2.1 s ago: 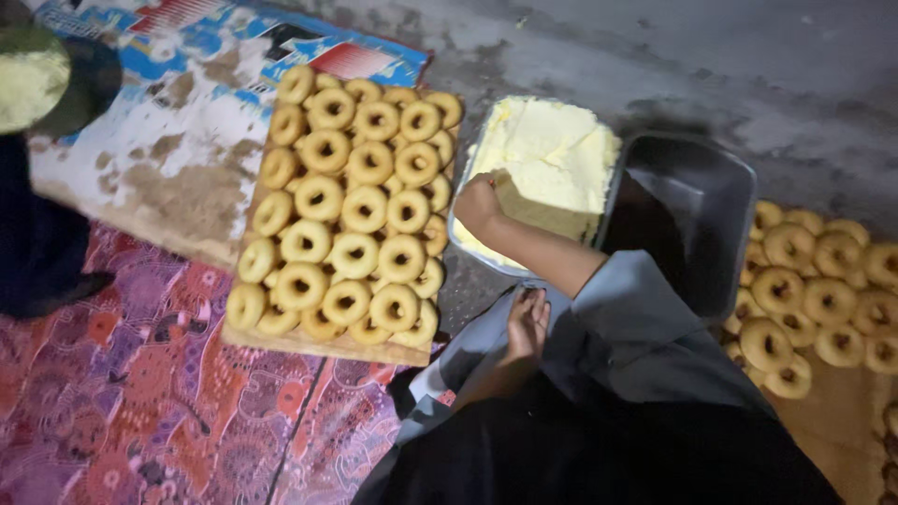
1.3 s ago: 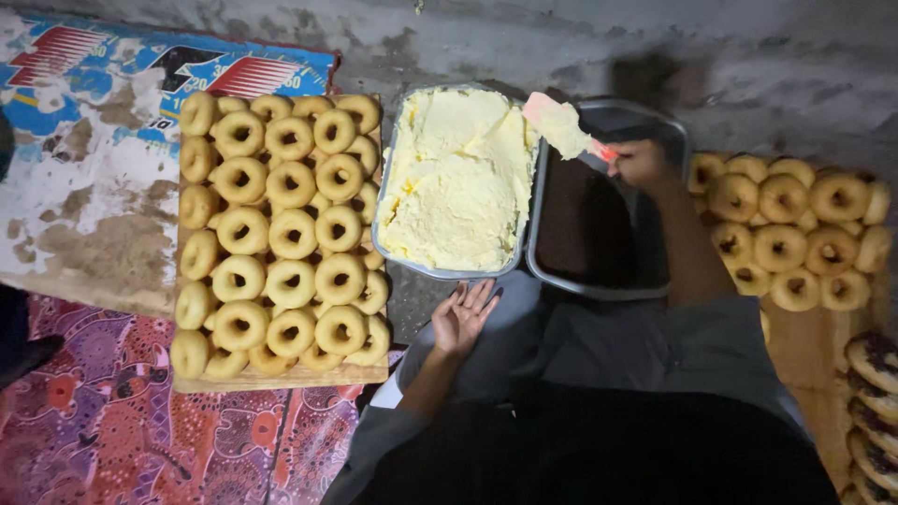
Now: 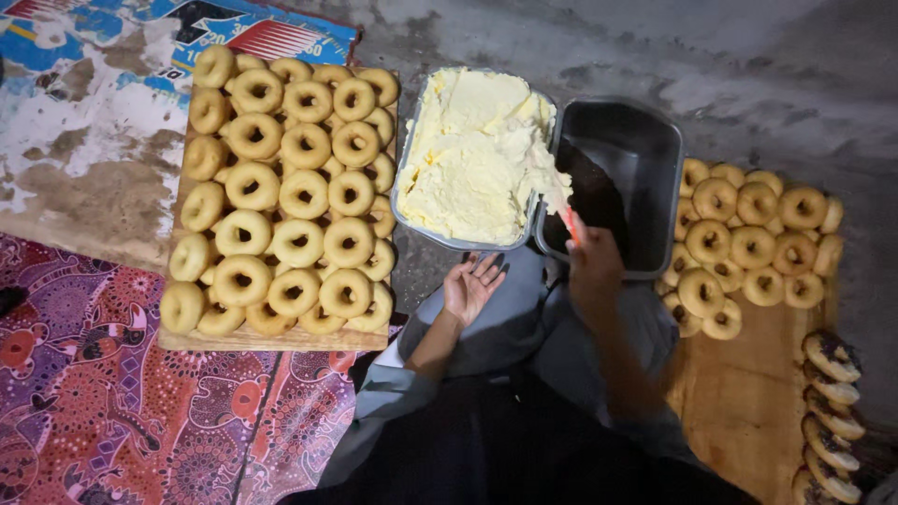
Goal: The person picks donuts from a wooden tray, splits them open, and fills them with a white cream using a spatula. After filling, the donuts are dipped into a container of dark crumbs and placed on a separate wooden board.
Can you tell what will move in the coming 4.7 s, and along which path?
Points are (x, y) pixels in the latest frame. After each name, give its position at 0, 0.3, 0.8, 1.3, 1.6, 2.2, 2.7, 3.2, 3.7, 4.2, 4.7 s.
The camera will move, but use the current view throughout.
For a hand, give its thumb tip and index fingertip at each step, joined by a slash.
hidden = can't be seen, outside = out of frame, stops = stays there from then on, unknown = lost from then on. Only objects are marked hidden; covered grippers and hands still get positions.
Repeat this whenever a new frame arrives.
orange-handled spatula: (560, 201) (513, 215) (519, 180) (566, 83) (527, 101) (495, 192) (517, 177) (502, 213) (473, 209) (444, 187) (405, 158)
left hand: (470, 260)/(476, 252) (474, 262)/(479, 254) (478, 261)/(484, 253) (472, 258)/(475, 254) (470, 266)/(470, 260) (471, 257)/(475, 256) (476, 250)/(480, 249) (476, 248)/(481, 246) (480, 247)/(485, 243) (487, 243)/(491, 237) (470, 245)/(478, 245)
right hand: (567, 246)/(570, 225) (553, 255)/(539, 237) (554, 214)/(541, 197) (595, 132)/(589, 123) (559, 132)/(554, 116) (540, 222)/(524, 204) (549, 218)/(534, 197) (546, 245)/(526, 228) (507, 242)/(494, 221) (408, 137)/(407, 126) (516, 218)/(526, 195)

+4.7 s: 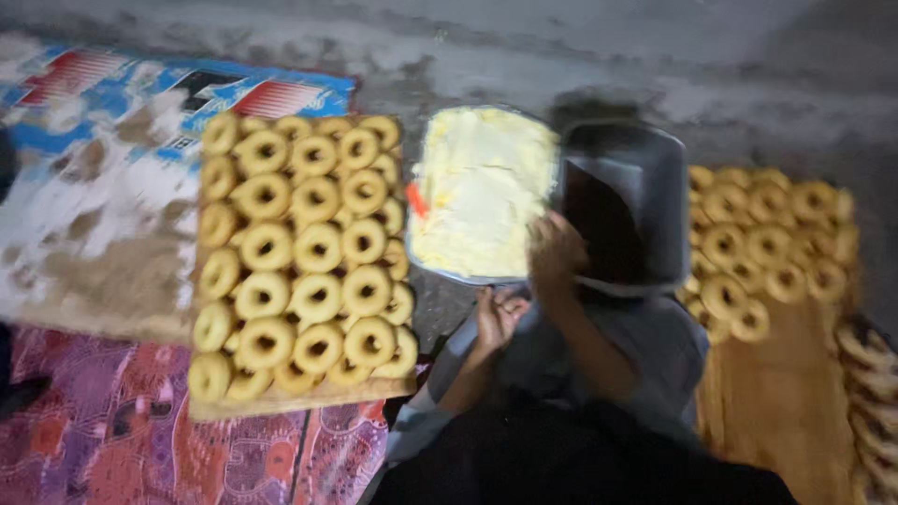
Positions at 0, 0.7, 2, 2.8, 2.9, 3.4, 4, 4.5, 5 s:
golden ring donut: (843, 208) (843, 208) (843, 208) (843, 208) (843, 208) (843, 208) (843, 208) (850, 219) (750, 265)
golden ring donut: (846, 245) (846, 245) (846, 245) (846, 245) (846, 245) (846, 245) (833, 250) (815, 267) (797, 285)
left hand: (486, 274)/(494, 273) (437, 266)/(450, 265) (518, 307)/(515, 297) (563, 358)/(569, 333) (569, 354)/(575, 327) (525, 378)/(521, 364) (496, 396)/(498, 380) (483, 403)/(490, 385) (479, 405)/(489, 384)
right hand: (529, 243)/(537, 219) (641, 417)/(655, 414) (645, 429)/(693, 425) (669, 359)/(661, 357) (669, 359)/(659, 358) (659, 366)/(655, 373) (789, 253)/(840, 256) (788, 240)/(824, 238) (702, 285)/(716, 280)

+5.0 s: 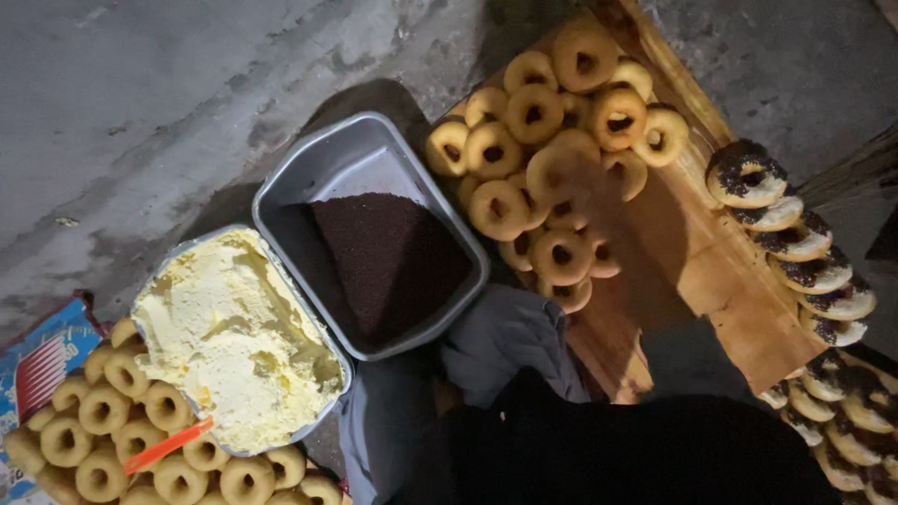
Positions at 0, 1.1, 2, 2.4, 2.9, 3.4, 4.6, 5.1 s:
golden ring donut: (561, 168) (456, 337) (297, 335) (297, 321) (314, 386) (344, 394) (315, 390) (353, 354)
golden-brown ring donut: (617, 118) (424, 357) (357, 379) (351, 379) (351, 385) (379, 382) (343, 392) (370, 369)
left hand: (467, 403)/(464, 378) (413, 363)/(399, 354) (315, 416)/(331, 377) (310, 416)/(324, 388) (317, 421)/(327, 384) (336, 405)/(355, 372) (312, 421)/(325, 378) (331, 402)/(344, 360)
right hand: (564, 172)/(575, 154) (459, 304)/(441, 306) (329, 347)/(300, 343) (327, 333)/(296, 331) (348, 382)/(311, 378) (380, 418)/(330, 409) (326, 390)/(300, 386) (376, 391)/(344, 366)

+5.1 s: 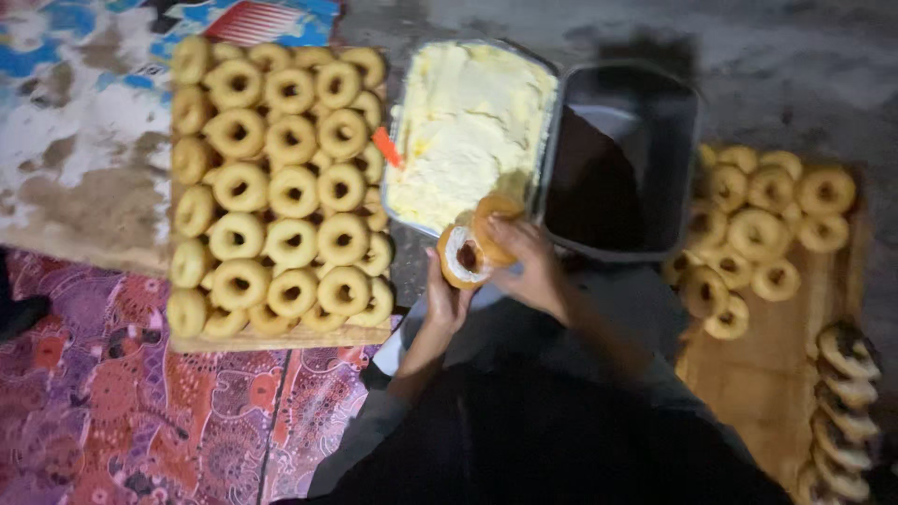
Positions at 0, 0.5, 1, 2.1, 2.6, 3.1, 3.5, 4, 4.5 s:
golden ring donut: (498, 227) (576, 211) (685, 307) hidden hidden hidden (814, 331) stops
golden-brown ring donut: (466, 255) (518, 291) (482, 269) (583, 207) (639, 260) (846, 300) (854, 291) stops
left hand: (424, 250)/(455, 232) (484, 276)/(515, 278) (443, 247)/(471, 243) (494, 285)/(519, 288) (481, 268)/(506, 273) (449, 248)/(480, 255) (435, 248)/(469, 261) stops
right hand: (489, 267)/(492, 228) (567, 223)/(568, 207) (715, 330)/(702, 315) (583, 221)/(579, 209) (654, 276)/(644, 262) (829, 322)/(847, 321) (827, 335)/(861, 326) (765, 316)/(847, 307) (762, 212)/(830, 199)

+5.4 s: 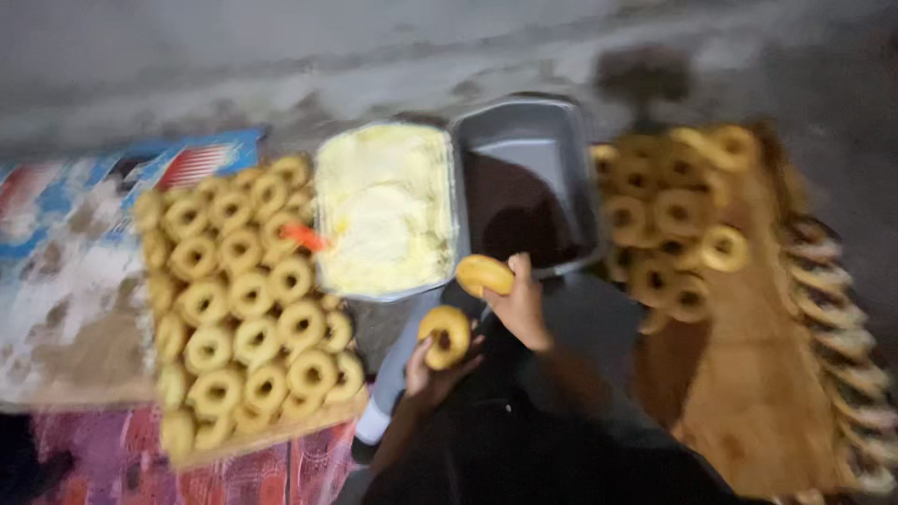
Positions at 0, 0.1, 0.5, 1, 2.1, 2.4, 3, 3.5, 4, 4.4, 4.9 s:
golden ring donut: (485, 276) (424, 317) (374, 231) (351, 290) (428, 331) (405, 293) (340, 329) (394, 332) (383, 337) (408, 328) (420, 324)
golden ring donut: (443, 338) (427, 332) (413, 322) (400, 312) (449, 312) (428, 314) (397, 328) (426, 308) (422, 314) (437, 316) (442, 301)
left hand: (428, 337)/(456, 322) (406, 331)/(429, 309) (376, 326)/(396, 306) (349, 318)/(372, 292) (432, 340)/(427, 324) (379, 332)/(405, 306) (355, 340)/(371, 313) (411, 334)/(404, 308) (378, 324)/(409, 297) (389, 317)/(423, 301) (416, 324)/(421, 294)
right hand: (472, 298)/(492, 277) (440, 345)/(452, 316) (406, 245)/(389, 223) (403, 297)/(378, 284) (459, 320)/(455, 302) (434, 312)/(435, 290) (394, 337)/(373, 319) (435, 319)/(429, 308) (438, 328)/(426, 311) (459, 332)/(436, 319) (454, 321)/(457, 287)

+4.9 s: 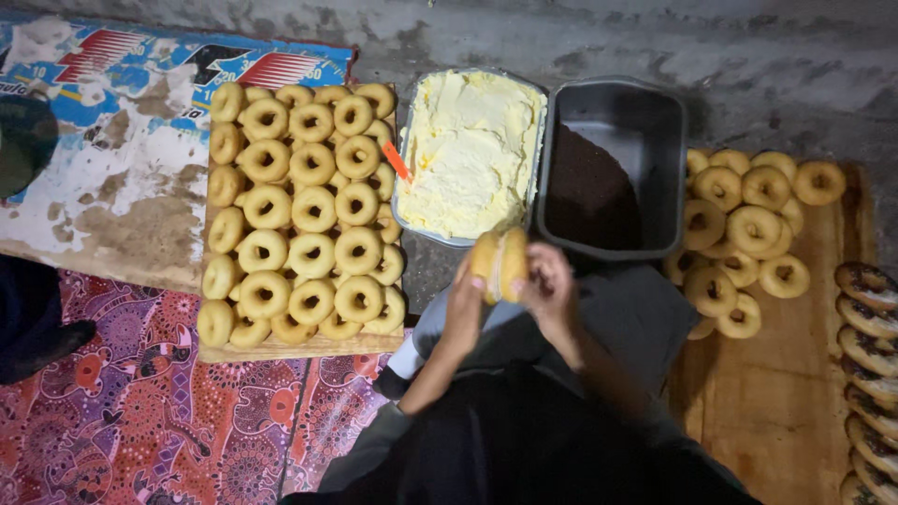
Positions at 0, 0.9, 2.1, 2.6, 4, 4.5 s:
golden ring donut: (514, 264) (596, 200) (864, 249) stops
golden ring donut: (485, 268) (522, 299) (510, 268) (565, 318) (879, 230) (870, 226)
left hand: (477, 275)/(483, 250) (491, 295)/(519, 294) (478, 245)/(507, 253) (537, 287)/(551, 297) (437, 273)/(476, 280) (412, 283)/(453, 291)
right hand: (515, 281)/(523, 250) (588, 213)/(589, 199) (864, 256)/(874, 263) (574, 314)/(563, 300) (872, 276)/(877, 282) unknown

